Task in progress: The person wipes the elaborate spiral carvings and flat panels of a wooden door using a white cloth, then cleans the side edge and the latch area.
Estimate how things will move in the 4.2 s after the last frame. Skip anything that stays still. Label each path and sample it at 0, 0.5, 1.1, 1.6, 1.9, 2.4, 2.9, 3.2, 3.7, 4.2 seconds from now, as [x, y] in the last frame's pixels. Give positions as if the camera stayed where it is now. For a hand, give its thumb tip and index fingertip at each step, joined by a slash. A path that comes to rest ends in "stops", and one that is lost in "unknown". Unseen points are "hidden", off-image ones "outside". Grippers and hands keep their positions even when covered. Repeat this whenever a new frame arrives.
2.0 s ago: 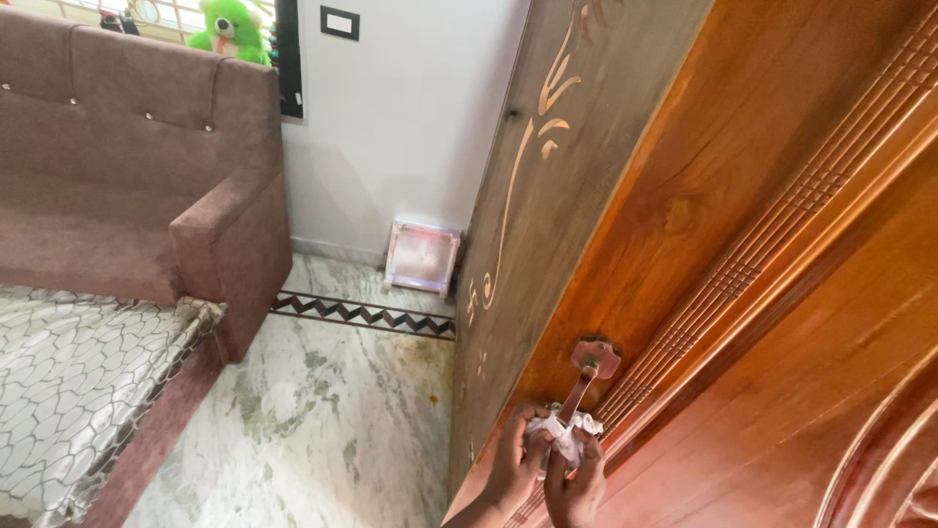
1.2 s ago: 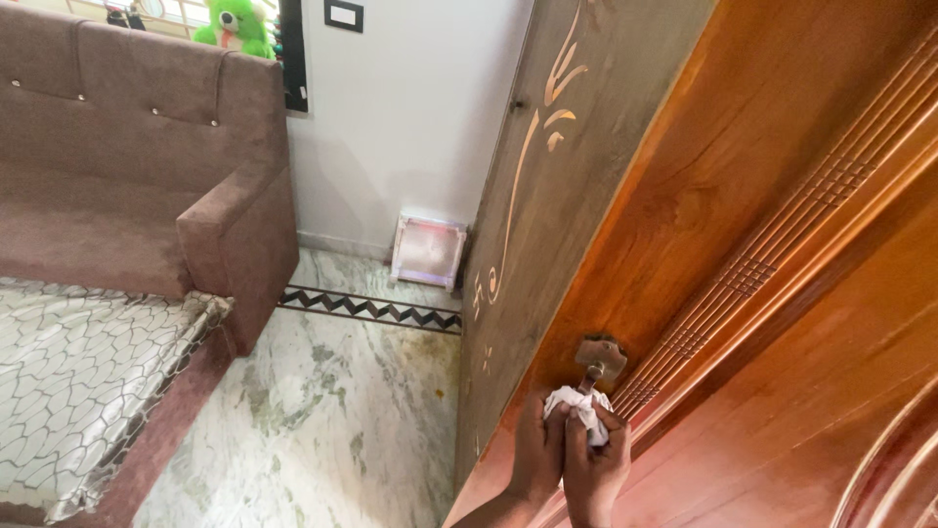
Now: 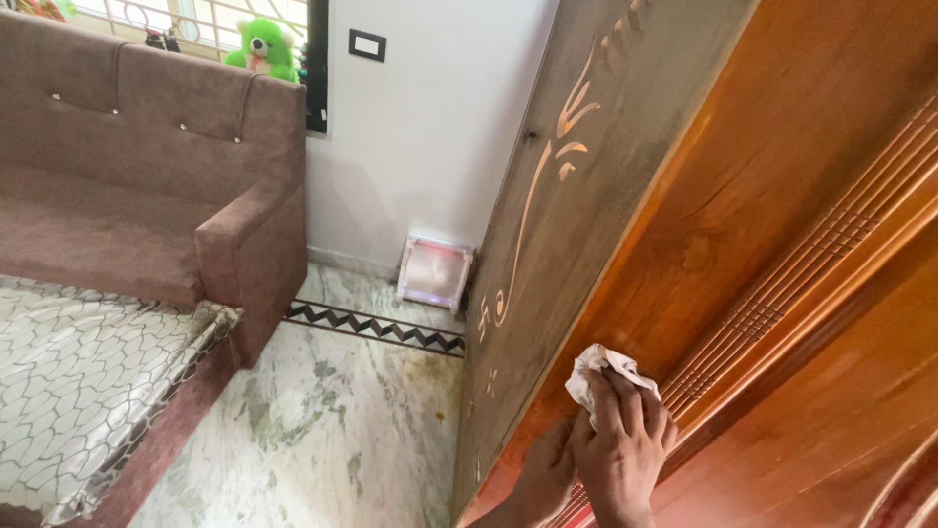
white cloth: [602, 377] [624, 404] [597, 448] [593, 445] [581, 472] [585, 447] [563, 459] [585, 441] [588, 441] [581, 449]
carved wooden door: [777, 305] [782, 310] [794, 322] [797, 327] [794, 327] [794, 327] [784, 319] stops
left hand: [579, 434]/[589, 430] [580, 435]/[592, 447] [561, 421]/[582, 444] [554, 421]/[577, 445] [561, 449]/[564, 436] [541, 441]/[549, 430] [532, 450]/[537, 437] [553, 409]/[553, 399] [578, 432]/[574, 421] [572, 442]/[567, 430]
right hand: [591, 402]/[596, 368] [619, 428]/[631, 391] [586, 468]/[600, 435] [572, 459]/[583, 428] [556, 495]/[571, 464] [594, 431]/[609, 422] [585, 441]/[595, 435] [601, 430]/[606, 424] [589, 434]/[589, 431] [583, 437]/[584, 434]

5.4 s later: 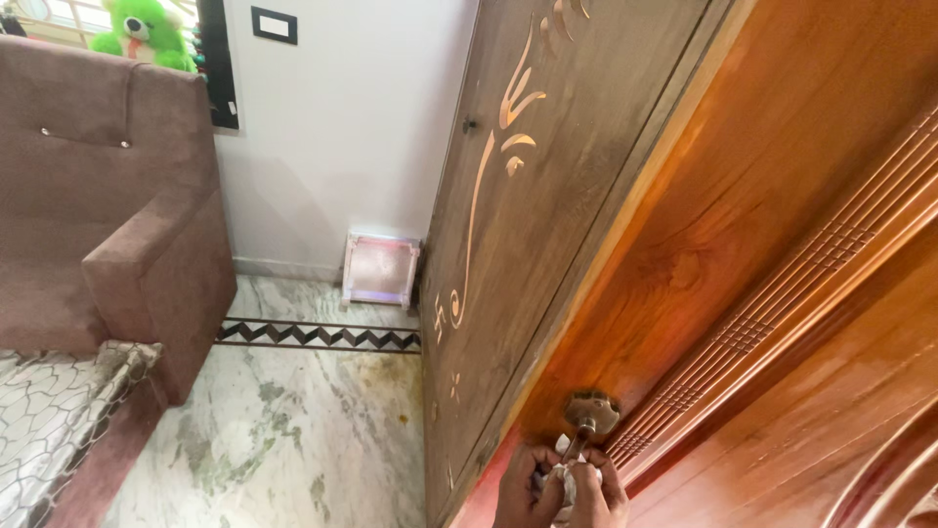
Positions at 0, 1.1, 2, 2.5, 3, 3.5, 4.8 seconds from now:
white cloth: [572, 483] [671, 484] [607, 453] [597, 490] [584, 443] [558, 477] [625, 507]
carved wooden door: [768, 314] [784, 316] [779, 315] [787, 318] stops
left hand: [559, 472]/[556, 462] [562, 477]/[565, 468] [561, 489]/[561, 462] [553, 510]/[553, 472] [565, 453]/[568, 420] [537, 490]/[545, 455] [576, 519]/[590, 475]
right hand: [580, 461]/[579, 452] [663, 457]/[690, 446] [593, 461]/[623, 433] [616, 468]/[625, 451] [596, 458]/[603, 442] [571, 482]/[572, 467] [637, 504]/[656, 485]

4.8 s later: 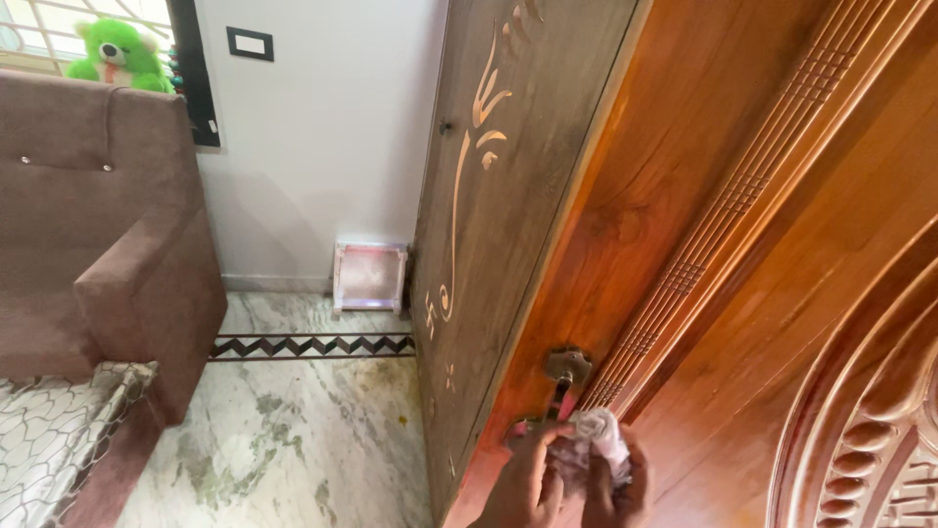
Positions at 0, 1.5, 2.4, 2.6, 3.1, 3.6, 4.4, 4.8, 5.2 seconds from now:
white cloth: [592, 446] [586, 437] [585, 445] [652, 403] [653, 400] [587, 490] [835, 314] [814, 320] [794, 326]
carved wooden door: [736, 286] [734, 289] [727, 287] [726, 286] [712, 285] [736, 283] [759, 257] [746, 259] [745, 264]
left hand: [550, 458]/[560, 420] [546, 424]/[553, 406] [545, 426]/[556, 415] [540, 426]/[553, 418] [539, 425]/[552, 417] [555, 444]/[548, 413] [767, 341]/[806, 299] [774, 347]/[790, 304] [757, 351]/[763, 308]
right hand: [603, 445]/[618, 427] [584, 441]/[591, 415] [570, 463]/[569, 437] [651, 408]/[659, 389] [637, 395]/[659, 375] [589, 480]/[592, 460] [800, 334]/[852, 308] [755, 344]/[802, 314] [748, 349]/[792, 321]

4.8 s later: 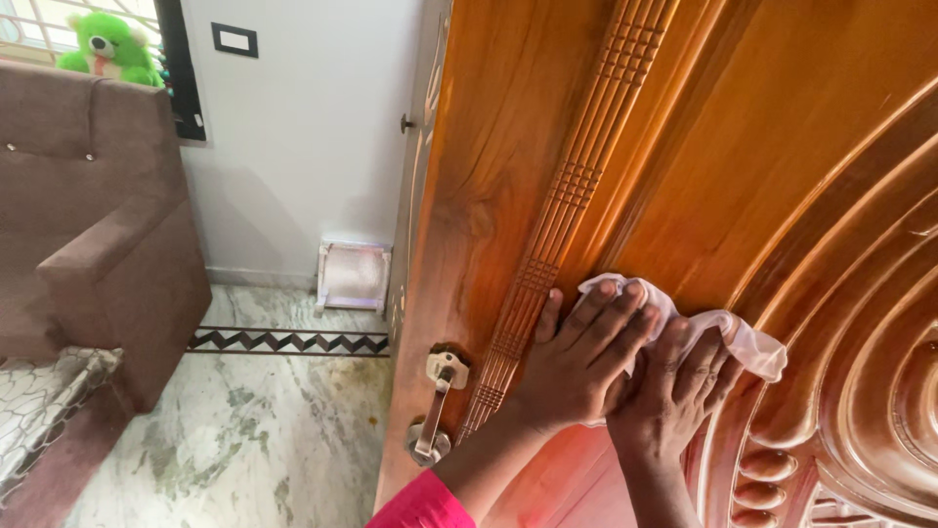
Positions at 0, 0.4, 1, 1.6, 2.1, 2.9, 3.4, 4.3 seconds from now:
white cloth: [683, 327] [673, 334] [615, 422] [772, 320] [725, 408] [748, 399] [723, 474] [840, 452]
carved wooden door: [674, 264] [679, 270] [686, 281] [718, 287] [705, 295] [747, 317] [752, 321] [792, 317]
left hand: [632, 355]/[648, 307] [631, 360]/[634, 312] [583, 438]/[589, 400] [724, 362]/[740, 296] [699, 440]/[706, 386] [713, 410]/[716, 354] [701, 494]/[697, 438] [826, 469]/[824, 408]
right hand: [633, 352]/[681, 321] [632, 358]/[679, 329] [587, 438]/[621, 413] [728, 360]/[763, 305] [683, 427]/[709, 394] [728, 417]/[747, 386] [722, 502]/[735, 472] [825, 469]/[855, 437]

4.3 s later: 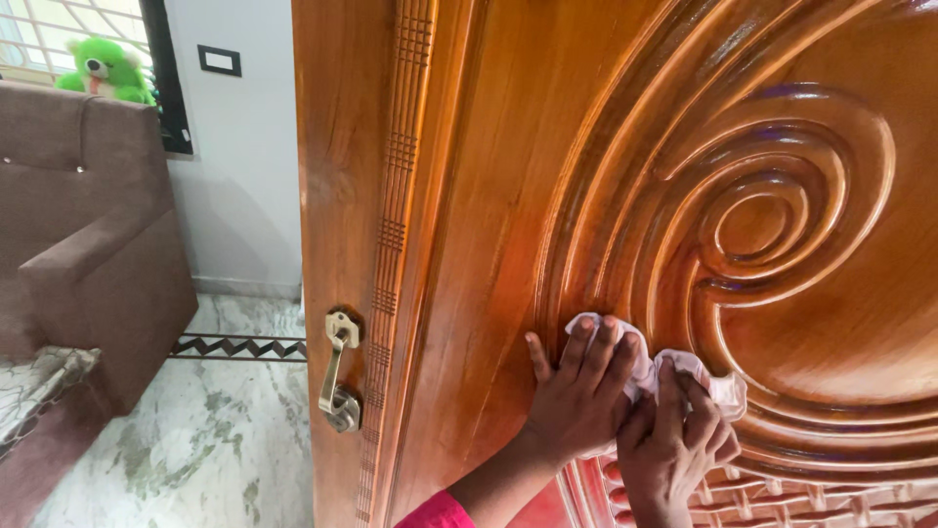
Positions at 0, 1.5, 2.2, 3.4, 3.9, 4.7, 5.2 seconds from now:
white cloth: [654, 373] [730, 378] [701, 459] [702, 485] [856, 404] [824, 463] [901, 434]
carved wooden door: [619, 261] [629, 283] [636, 293] [627, 292] [636, 298] [648, 311] [652, 308]
left hand: [643, 388]/[631, 331] [686, 384]/[710, 342] [653, 470]/[680, 432] [661, 493]/[700, 464] [803, 417]/[839, 370] [779, 476]/[810, 428] [873, 447]/[908, 399]
right hand: [649, 392]/[670, 362] [689, 388]/[745, 369] [656, 473]/[718, 460] [664, 498]/[718, 496] [811, 413]/[891, 388] [776, 475]/[849, 455] [849, 448]/[909, 423]

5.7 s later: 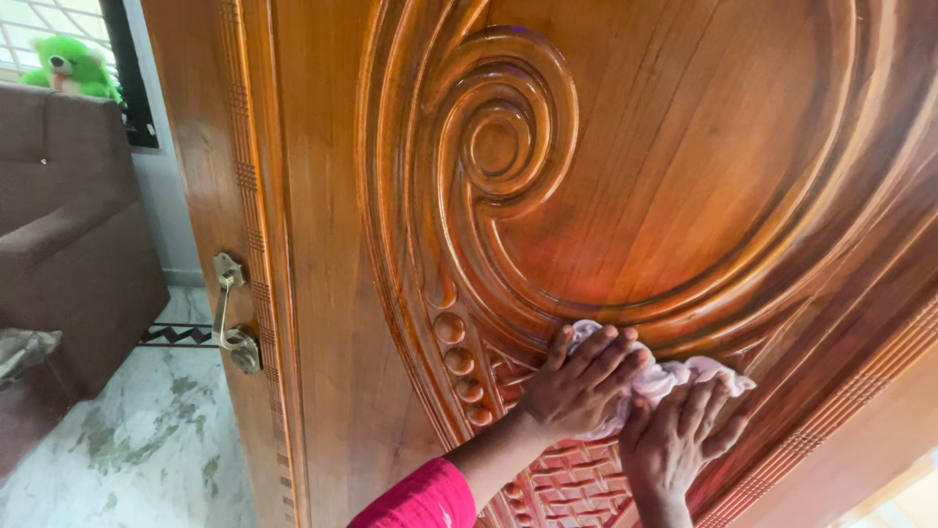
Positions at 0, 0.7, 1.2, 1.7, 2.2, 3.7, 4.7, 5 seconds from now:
white cloth: [660, 378] [806, 288] [710, 410] [825, 317] [756, 395] [837, 349] [780, 405] [842, 373]
carved wooden door: [513, 249] [510, 252] [509, 254] [511, 257] [506, 256] [482, 267] [486, 270] [489, 288]
left hand: [627, 395]/[641, 350] [763, 328]/[792, 267] [672, 421]/[711, 393] [788, 348]/[829, 299] [729, 415]/[765, 376] [811, 366]/[845, 311] [748, 429]/[775, 374] [818, 392]/[839, 337]
right hand: [640, 398]/[684, 380] [783, 303]/[809, 282] [680, 425]/[706, 405] [799, 335]/[842, 297] [732, 411]/[771, 378] [823, 362]/[873, 333] [763, 431]/[821, 408] [825, 390]/[879, 366]

